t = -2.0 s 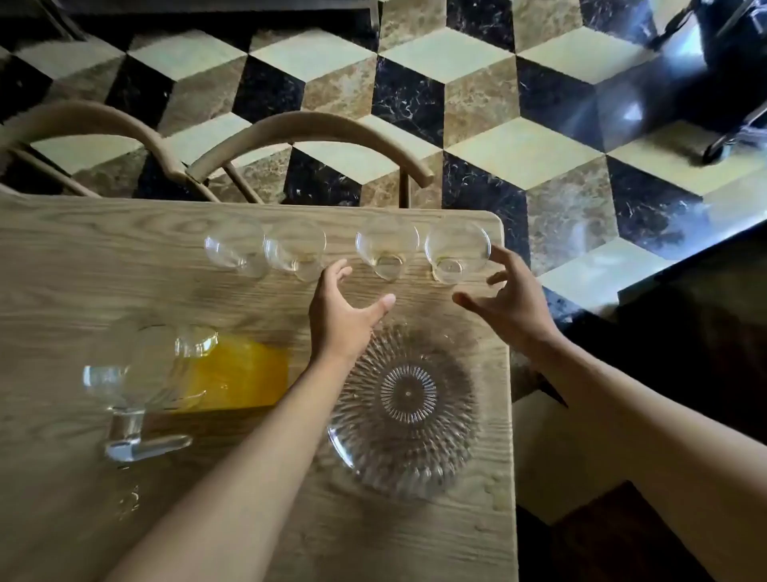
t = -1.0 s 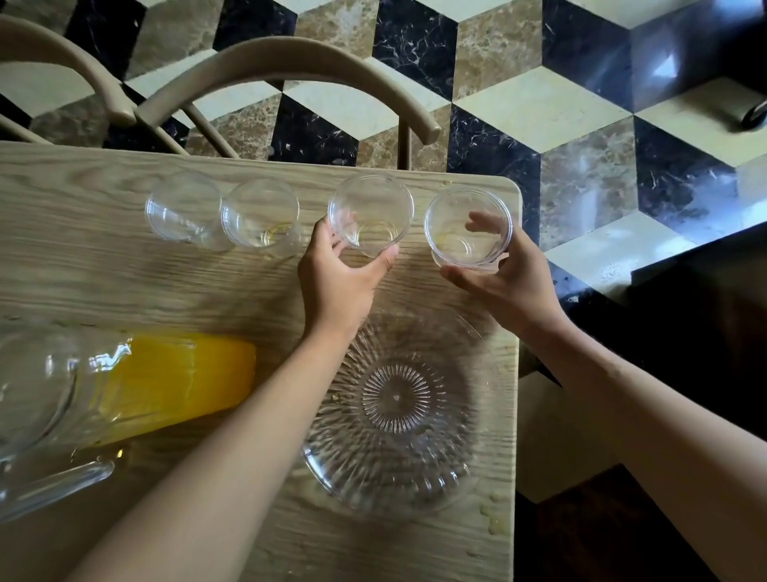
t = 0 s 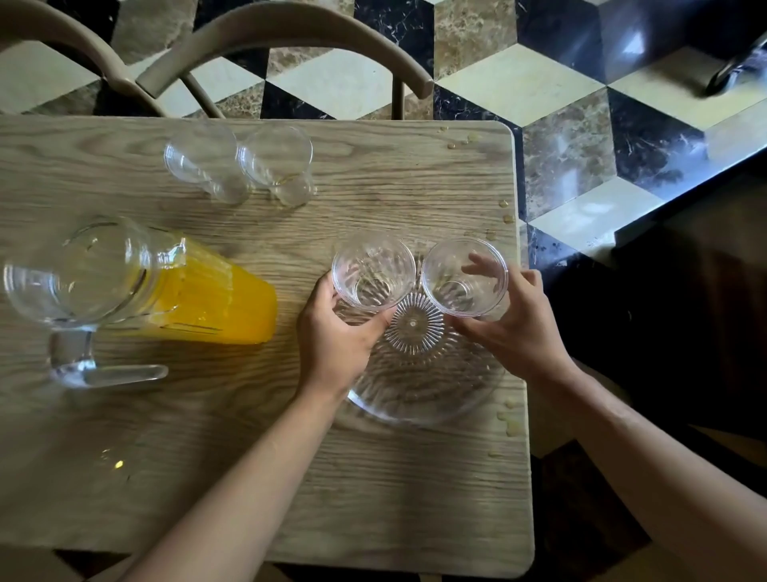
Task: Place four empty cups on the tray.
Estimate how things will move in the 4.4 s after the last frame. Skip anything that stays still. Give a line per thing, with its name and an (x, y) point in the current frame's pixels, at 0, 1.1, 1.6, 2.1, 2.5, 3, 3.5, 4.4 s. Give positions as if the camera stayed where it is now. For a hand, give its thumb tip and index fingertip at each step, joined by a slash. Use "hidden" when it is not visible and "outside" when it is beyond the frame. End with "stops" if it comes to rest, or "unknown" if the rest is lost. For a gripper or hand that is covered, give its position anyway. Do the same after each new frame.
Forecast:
clear plastic cup: (278, 163) (278, 163) (278, 163) (278, 163) (278, 163) (282, 162) (274, 154) (443, 150)
clear plastic cup: (205, 160) (205, 160) (205, 160) (205, 160) (205, 160) (207, 161) (196, 151) (28, 84)
left hand: (399, 304)/(357, 269) (369, 348)/(312, 281) (310, 272)/(221, 207) outside (189, 233)/(155, 184) (240, 213)/(204, 166) (237, 197)/(204, 153) (191, 197)/(57, 34)
right hand: (447, 323)/(468, 258) (480, 327)/(526, 211) (418, 253)/(428, 126) (288, 173)/(335, 79) (343, 226)/(353, 151) (322, 215)/(320, 152) (306, 208)/(304, 152) (419, 244)/(438, 103)

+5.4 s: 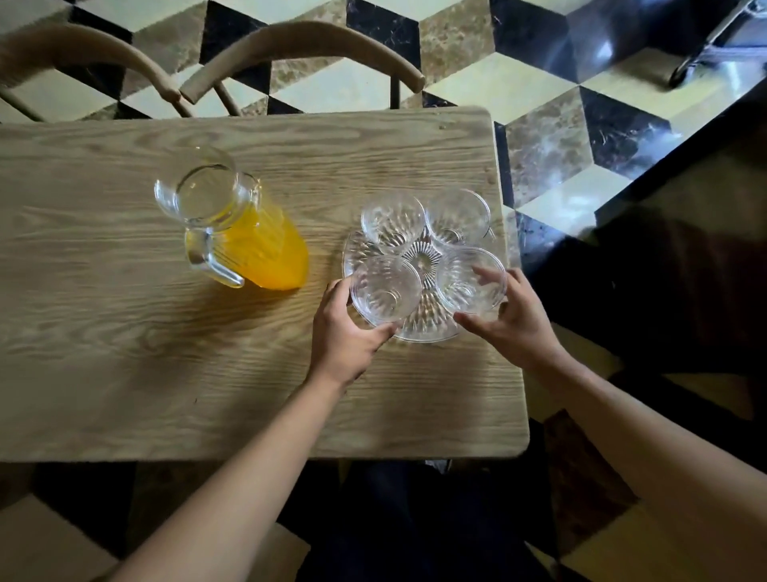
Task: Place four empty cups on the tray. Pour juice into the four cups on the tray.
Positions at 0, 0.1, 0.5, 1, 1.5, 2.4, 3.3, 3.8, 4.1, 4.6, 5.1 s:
glass pitcher of orange juice: (240, 230) (240, 230) (240, 230) (240, 230) (240, 230) (240, 230) (240, 230) (234, 228) (215, 245) (318, 388) (523, 415)
left hand: (398, 324)/(364, 277) (398, 326)/(365, 279) (402, 319)/(370, 273) (401, 322)/(367, 275) (396, 331)/(339, 269) (256, 375)/(182, 327) (252, 280)/(257, 210) (242, 284)/(247, 216) (243, 310)/(222, 234) (361, 433)/(311, 365) (556, 464)/(489, 389)
right hand: (456, 319)/(472, 270) (455, 318)/(471, 271) (452, 323)/(468, 275) (453, 329)/(466, 278) (460, 335)/(482, 273) (305, 351)/(312, 305) (221, 256)/(212, 261) (218, 259)/(208, 272) (211, 281)/(204, 306) (358, 439)/(347, 455) (613, 443)/(597, 488)

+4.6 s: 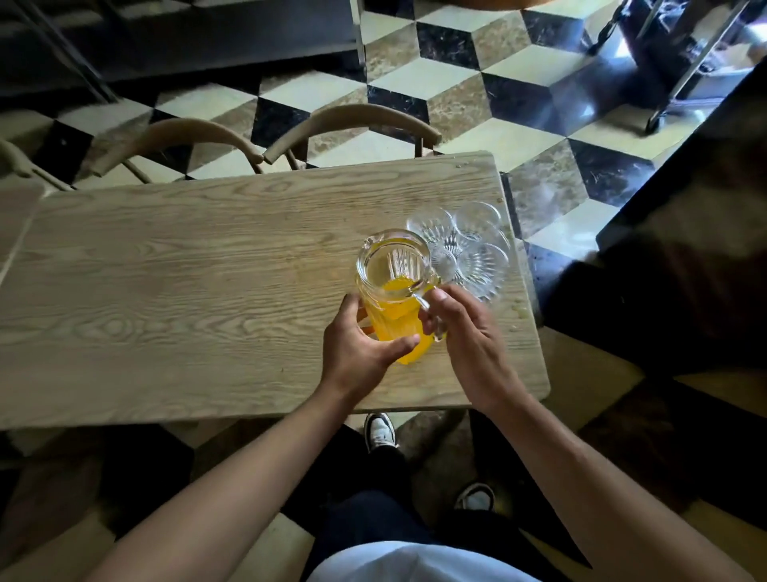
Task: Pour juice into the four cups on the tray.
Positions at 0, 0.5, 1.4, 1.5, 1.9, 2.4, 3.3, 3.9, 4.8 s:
glass pitcher of orange juice: (397, 295) (526, 312) (551, 277) (548, 276) (542, 276) (548, 277) (555, 268) stops
left hand: (420, 339)/(384, 301) (555, 354)/(505, 314) (577, 310)/(534, 297) (575, 308)/(535, 296) (572, 310)/(542, 302) (574, 308)/(551, 301) (584, 290)/(562, 293) (585, 298)/(564, 293) (591, 272)/(569, 285)
right hand: (430, 293)/(421, 318) (575, 301)/(572, 333) (569, 242)/(574, 269) (563, 240)/(568, 269) (543, 241)/(555, 266) (530, 240)/(556, 260) (517, 238)/(552, 253) (515, 238)/(549, 251) (513, 236)/(546, 251)

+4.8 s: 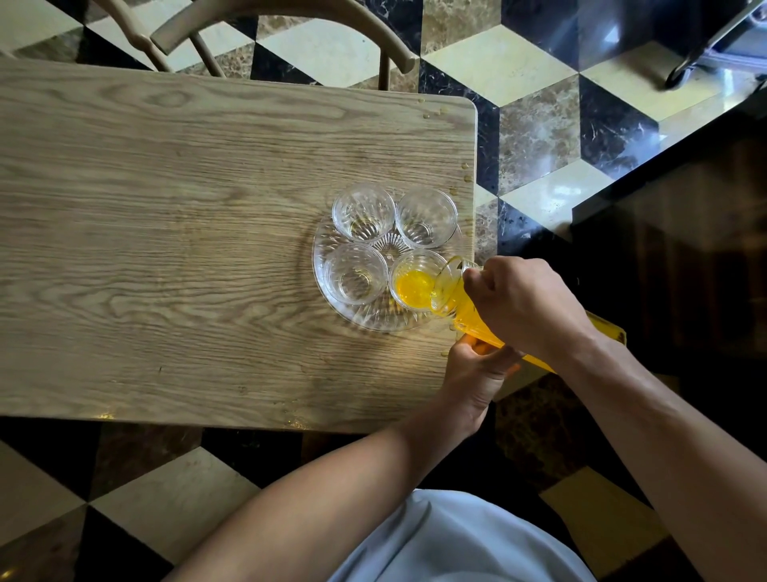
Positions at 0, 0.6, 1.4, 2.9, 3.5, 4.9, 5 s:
glass pitcher of orange juice: (514, 318) (516, 315) (515, 316) (523, 261) (510, 235) stops
left hand: (549, 346)/(522, 330) (539, 345)/(520, 332) (539, 345)/(519, 333) (543, 283)/(514, 294) (538, 246)/(515, 262) (540, 240)/(530, 255) (541, 241)/(532, 256)
right hand: (466, 267)/(502, 298) (464, 262)/(503, 293) (459, 258)/(496, 290) (508, 195)/(540, 234) (474, 172)/(507, 199) (462, 176)/(493, 200) (461, 176)/(492, 199)

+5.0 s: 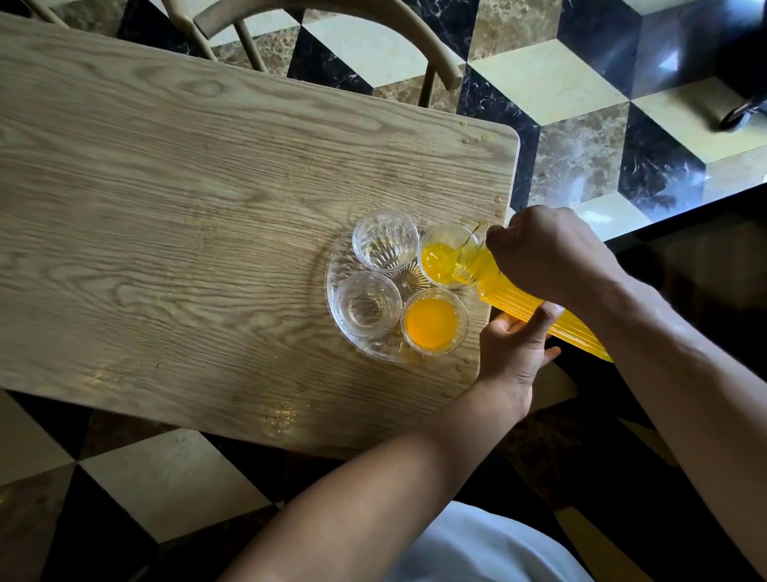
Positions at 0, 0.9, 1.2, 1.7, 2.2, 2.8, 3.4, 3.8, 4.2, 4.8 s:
glass pitcher of orange juice: (539, 294) (541, 295) (543, 296) (541, 295) (519, 274) (492, 259) (484, 258) stops
left hand: (569, 308)/(555, 314) (571, 308)/(550, 315) (579, 308)/(554, 316) (571, 307)/(537, 321) (546, 287)/(509, 304) (515, 258)/(484, 291) (508, 252)/(489, 282) stops
right hand: (494, 223)/(523, 253) (497, 218)/(524, 245) (501, 216)/(532, 247) (503, 215)/(535, 248) (482, 196)/(516, 232) (430, 179)/(468, 210) (415, 185)/(453, 208) stops

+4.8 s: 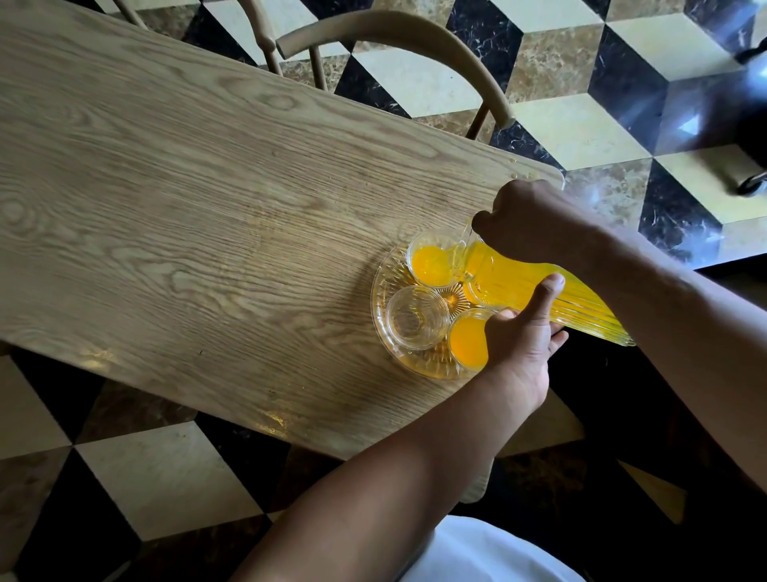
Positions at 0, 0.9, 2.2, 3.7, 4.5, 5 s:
glass pitcher of orange juice: (541, 287) (541, 282) (526, 321) (526, 348) (533, 348) (535, 340)
right hand: (482, 210)/(512, 234) (482, 204)/(514, 227) (481, 242)/(516, 267) (448, 276)/(481, 297) (445, 275)/(474, 295) (439, 274)/(465, 292)

